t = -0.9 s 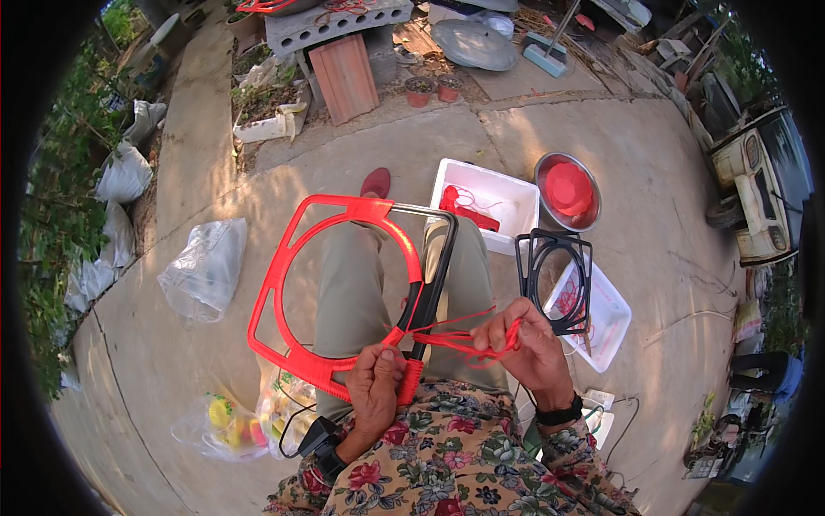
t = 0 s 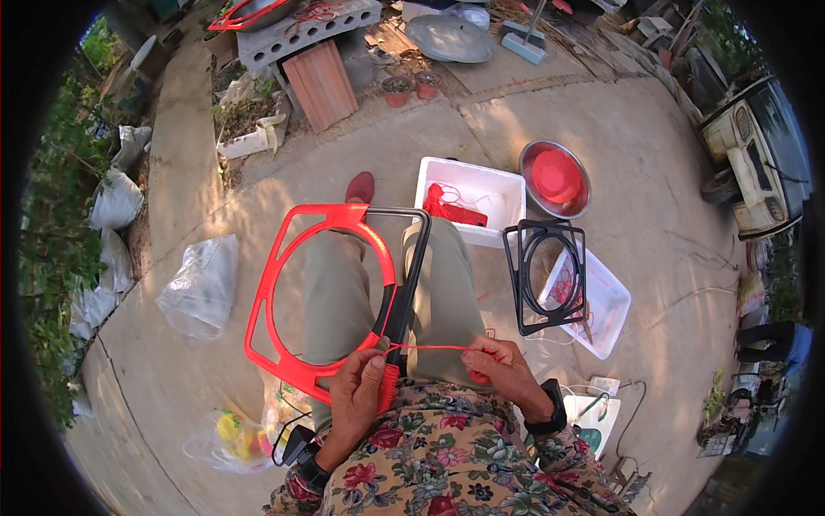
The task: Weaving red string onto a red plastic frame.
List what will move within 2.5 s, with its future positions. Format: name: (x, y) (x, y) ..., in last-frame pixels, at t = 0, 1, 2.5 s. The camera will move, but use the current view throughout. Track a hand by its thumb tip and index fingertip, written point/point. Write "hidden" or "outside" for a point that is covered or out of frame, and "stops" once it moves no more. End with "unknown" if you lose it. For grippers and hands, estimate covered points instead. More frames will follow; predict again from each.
bundle of red string: (477, 368) (506, 392) (537, 402)
right hand: (474, 355)/(477, 364) (500, 379)/(505, 392) (535, 386)/(543, 400)

